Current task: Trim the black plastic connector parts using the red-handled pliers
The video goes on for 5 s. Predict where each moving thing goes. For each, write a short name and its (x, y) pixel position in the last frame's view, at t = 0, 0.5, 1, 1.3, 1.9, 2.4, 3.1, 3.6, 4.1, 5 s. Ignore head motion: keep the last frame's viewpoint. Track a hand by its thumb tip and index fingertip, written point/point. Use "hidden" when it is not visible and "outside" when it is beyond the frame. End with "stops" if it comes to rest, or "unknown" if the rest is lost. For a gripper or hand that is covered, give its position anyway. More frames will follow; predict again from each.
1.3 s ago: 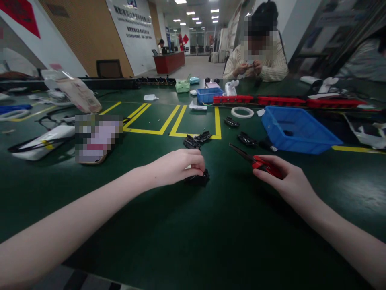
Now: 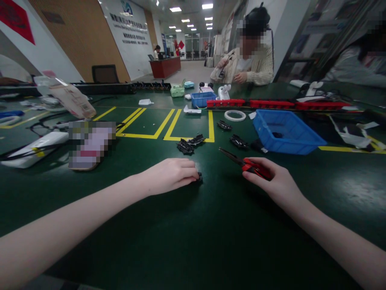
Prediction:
red-handled pliers: (248, 164) (244, 171) stops
black plastic connector part: (198, 177) (196, 176) (186, 181) (185, 182) (182, 186) (188, 184) (202, 178) (199, 177) (200, 178) (180, 174)
left hand: (193, 180)/(197, 180) (193, 178)/(194, 178) (188, 176)/(194, 178) (188, 175)/(192, 177) (187, 177)/(188, 178) (190, 180)/(192, 181) (189, 181)/(190, 181) (186, 182)/(187, 183) (183, 183)/(196, 179) (186, 175)/(191, 170)
right hand: (242, 171)/(244, 161) (240, 179)/(245, 163) (239, 180)/(243, 164) (238, 181)/(242, 164) (185, 194)/(183, 173) (188, 188)/(187, 178) (194, 182)/(198, 185) (192, 182)/(197, 185) (189, 183)/(197, 184) (189, 180)/(188, 173)

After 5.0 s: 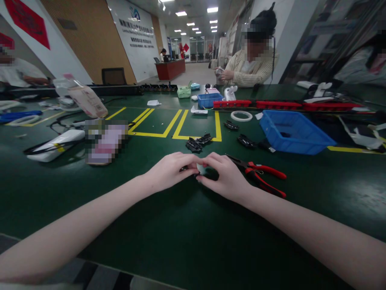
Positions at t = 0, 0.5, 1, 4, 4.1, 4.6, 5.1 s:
black plastic connector part: (192, 170) (188, 171) (185, 169) (186, 175) (185, 175) (186, 177) (186, 179)
right hand: (199, 177)/(199, 170) (202, 166)/(197, 167) (196, 171)/(196, 173) (199, 174)/(196, 176) (198, 175)/(196, 176) (200, 175)/(197, 178) (199, 179)/(194, 182)

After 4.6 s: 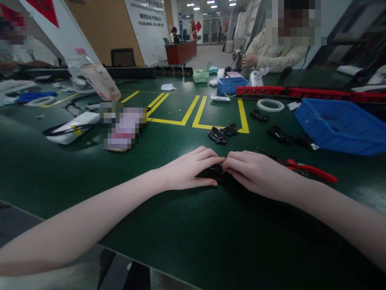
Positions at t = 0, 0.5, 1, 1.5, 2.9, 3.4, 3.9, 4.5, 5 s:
red-handled pliers: (293, 166) (293, 166) (293, 166) (293, 166) (293, 166) (293, 166) (293, 166) (291, 168) (285, 185)
black plastic connector part: (214, 172) (213, 173) (214, 173) (214, 174) (231, 175) (231, 173) (236, 176) (234, 177) (226, 178)
left hand: (219, 186)/(227, 162) (220, 185)/(221, 173) (221, 186)/(223, 172) (222, 185)/(224, 171) (238, 178)/(241, 178) (237, 176)/(235, 177) (235, 176)/(236, 177) (235, 178)/(235, 176) (235, 190)/(226, 176)
right hand: (230, 171)/(225, 173) (229, 175)/(223, 178) (232, 177)/(225, 179) (230, 177)/(217, 174) unknown

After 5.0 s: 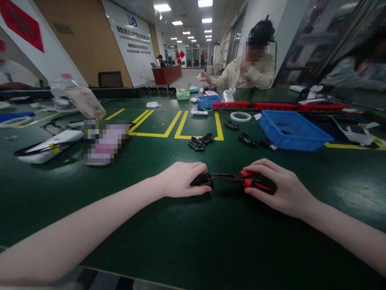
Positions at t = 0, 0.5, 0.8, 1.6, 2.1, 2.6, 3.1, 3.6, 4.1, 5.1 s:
red-handled pliers: (246, 179) (239, 181) (239, 182) (239, 183) (240, 185) (240, 186) (243, 184) stops
left hand: (210, 190)/(204, 179) (211, 191)/(205, 180) (212, 189)/(207, 178) (214, 196)/(213, 180) (216, 200)/(213, 182) (217, 203)/(213, 185) (217, 200)/(211, 185) (215, 198)/(215, 180) (220, 199)/(214, 182) (212, 194)/(220, 179)
right hand: (247, 188)/(243, 172) (241, 190)/(238, 175) (240, 191)/(239, 177) (239, 192)/(238, 176) (239, 195)/(238, 179) (240, 196)/(238, 179) (243, 193)/(240, 177) stops

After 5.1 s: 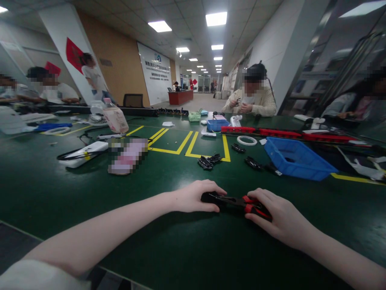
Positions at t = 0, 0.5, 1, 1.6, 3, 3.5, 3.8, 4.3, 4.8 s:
left hand: (219, 212)/(227, 198) (216, 209)/(221, 205) (219, 212)/(222, 204) (219, 205)/(224, 198) (218, 207)/(227, 192) (203, 190)/(226, 185) (221, 212)/(228, 184) (221, 212)/(232, 193) (222, 216)/(218, 198)

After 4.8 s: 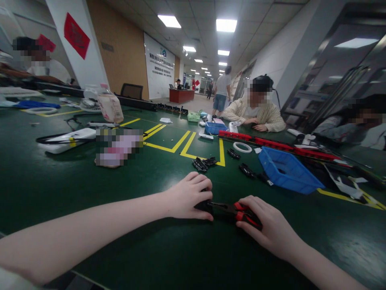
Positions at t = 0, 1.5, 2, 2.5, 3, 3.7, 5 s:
left hand: (212, 221)/(209, 202) (209, 217)/(220, 199) (210, 216)/(215, 203) (209, 216)/(214, 203) (210, 213)/(213, 201) (213, 222)/(208, 205) (213, 218)/(208, 204)

